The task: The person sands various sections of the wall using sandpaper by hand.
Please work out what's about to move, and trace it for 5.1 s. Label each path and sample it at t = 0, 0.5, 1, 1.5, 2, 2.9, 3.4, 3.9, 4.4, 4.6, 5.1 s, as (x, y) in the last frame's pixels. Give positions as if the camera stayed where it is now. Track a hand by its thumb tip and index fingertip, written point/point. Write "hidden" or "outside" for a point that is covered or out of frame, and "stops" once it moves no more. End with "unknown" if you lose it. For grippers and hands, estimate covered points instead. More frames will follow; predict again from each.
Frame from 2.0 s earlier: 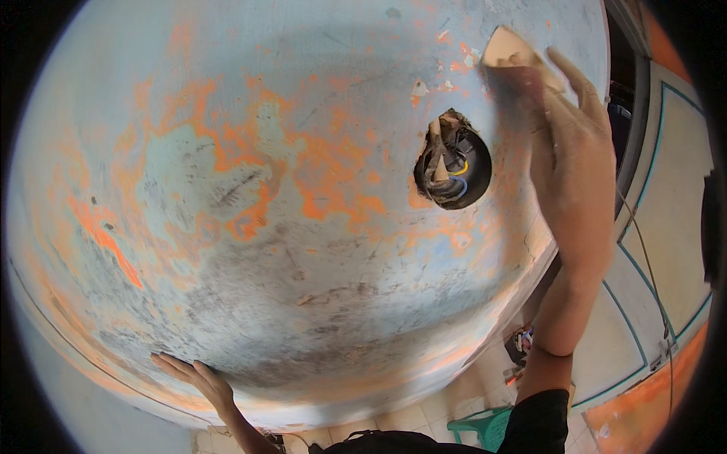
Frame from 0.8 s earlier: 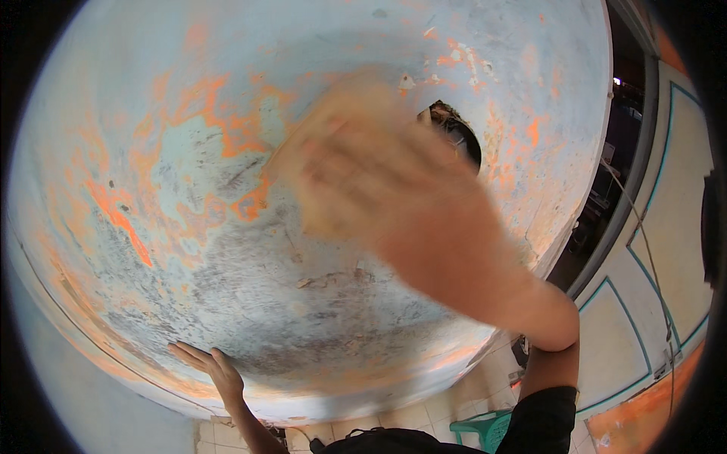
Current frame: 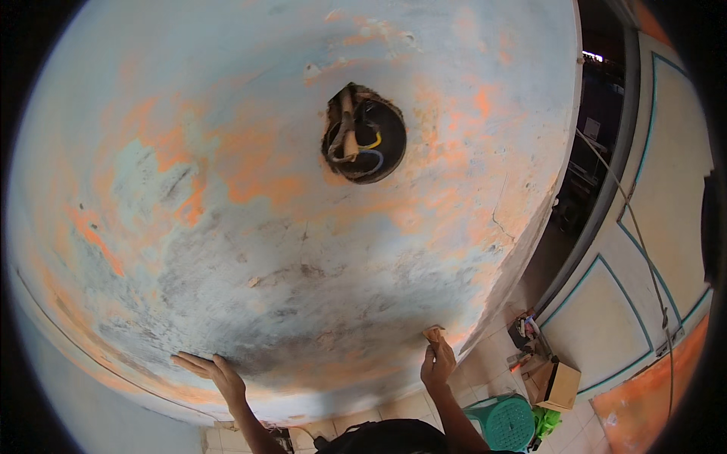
tan and reddish-brown sandpaper sheet: (434, 335) (472, 308) (520, 129) (563, 140) (563, 128) (548, 137) (549, 131) (550, 129) (491, 218) (496, 152) (559, 92)
right hand: (434, 345)/(433, 333) (455, 330)/(455, 317) (500, 174)/(498, 139) (537, 164)/(540, 144) (540, 159)/(543, 135) (538, 171)/(536, 138) (538, 158)/(536, 127) (542, 157)/(537, 126) (488, 246)/(480, 226) (491, 196)/(483, 165) (533, 127)/(527, 100)

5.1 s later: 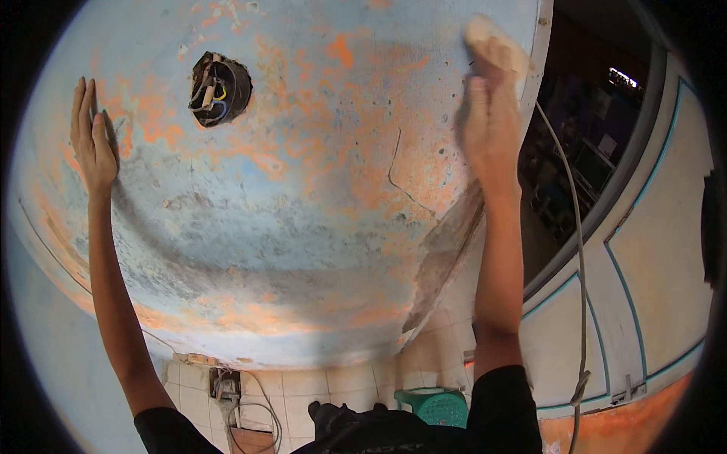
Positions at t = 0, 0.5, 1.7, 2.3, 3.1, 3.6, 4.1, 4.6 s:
tan and reddish-brown sandpaper sheet: (495, 51) (487, 42) (502, 80) (479, 85) (478, 96) (480, 88) (469, 127) (396, 254)
right hand: (455, 88)/(450, 58) (447, 80)/(439, 53) (485, 92)/(491, 68) (467, 95)/(471, 77) (462, 123)/(466, 83) (469, 108)/(470, 73) (450, 148)/(454, 113) (375, 265)/(370, 250)

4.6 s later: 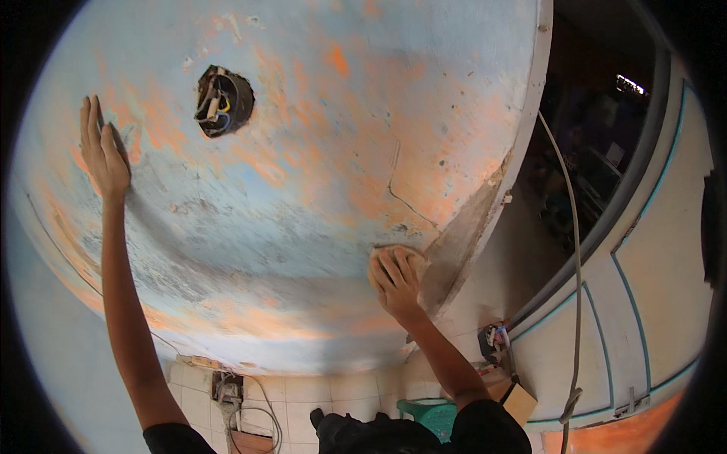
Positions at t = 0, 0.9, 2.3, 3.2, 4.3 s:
tan and reddish-brown sandpaper sheet: (398, 264) (228, 182) (127, 180) (100, 151) (139, 272)
left hand: (104, 124)/(99, 95) (121, 156)/(106, 128) (126, 202)/(118, 173) (111, 170)/(97, 146) (152, 276)/(143, 264)
right hand: (377, 276)/(372, 260) (222, 219)/(200, 191) (214, 225)/(222, 181) unknown

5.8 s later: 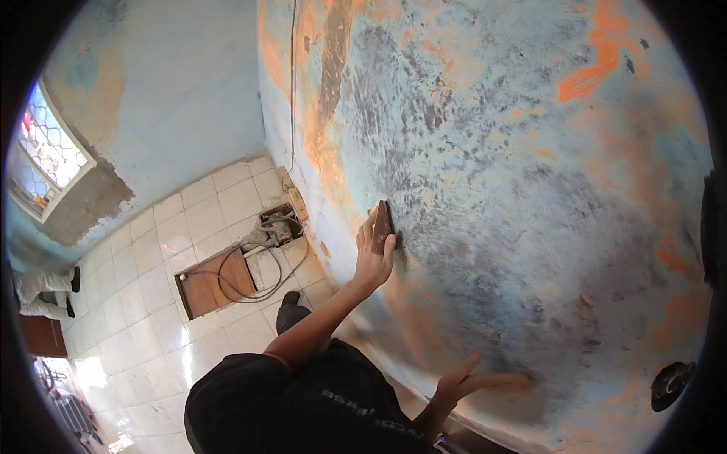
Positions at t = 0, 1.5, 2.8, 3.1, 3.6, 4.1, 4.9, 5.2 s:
tan and reddish-brown sandpaper sheet: (382, 225) (365, 221) (353, 209) (352, 209) (316, 169) (320, 161) (341, 170) (335, 169)
left hand: (394, 236)/(379, 209) (374, 227)/(359, 205) (356, 207)/(354, 204) (361, 208)/(369, 219) (333, 163)/(327, 166) (332, 160)/(325, 157) (338, 166)/(341, 181) (330, 163)/(337, 180)
right hand: (481, 353)/(526, 376) (489, 305)/(526, 317) (490, 307)/(526, 318) (490, 307)/(526, 319) (487, 298)/(533, 328) (479, 287)/(523, 324) (480, 285)/(526, 329) (484, 290)/(523, 329)

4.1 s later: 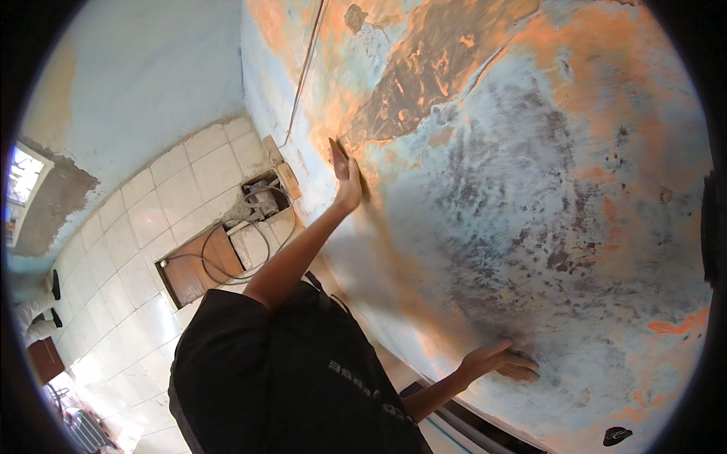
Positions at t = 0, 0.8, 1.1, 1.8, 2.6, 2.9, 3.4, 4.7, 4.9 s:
tan and reddish-brown sandpaper sheet: (338, 159) (361, 169) (355, 168) (335, 147) (320, 139) (372, 139) (367, 132) (359, 126) (356, 119)
left hand: (356, 163)/(342, 152) (361, 169)/(358, 177) (354, 166)/(353, 176) (346, 145)/(345, 142) (336, 144)/(334, 143) (382, 148)/(372, 118) (388, 149)/(380, 119) (350, 131)/(364, 122) (339, 119)/(359, 107)

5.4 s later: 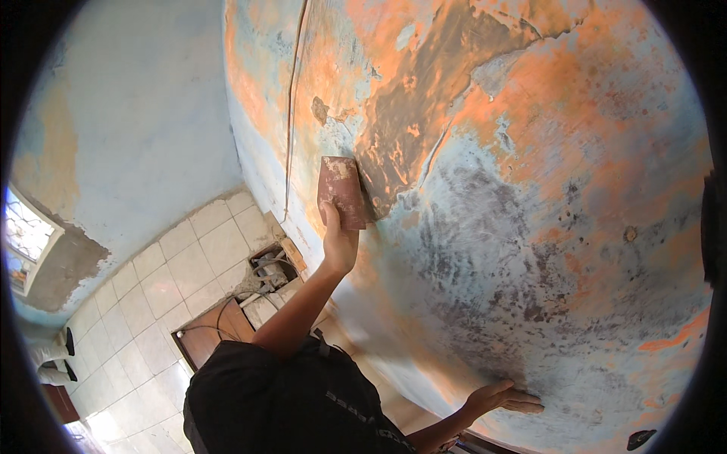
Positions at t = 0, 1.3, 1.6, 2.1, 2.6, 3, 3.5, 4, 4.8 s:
tan and reddish-brown sandpaper sheet: (341, 192) (347, 186) (364, 172) (361, 162) (368, 160) (373, 138) (476, 208) (455, 130) (506, 367)
left hand: (321, 200)/(343, 181) (374, 212)/(373, 210) (379, 202)/(373, 175) (378, 192)/(371, 159) (386, 198)/(379, 165) (391, 185)/(389, 155) (454, 251)/(465, 216) (458, 204)/(461, 162) (464, 366)/(486, 362)
right hand: (514, 380)/(541, 401) (514, 381)/(540, 400) (514, 380)/(541, 401) (514, 380)/(541, 399) (514, 379)/(543, 399) (513, 378)/(541, 398) (513, 379)/(542, 400) (504, 377)/(534, 397) (510, 379)/(537, 371)

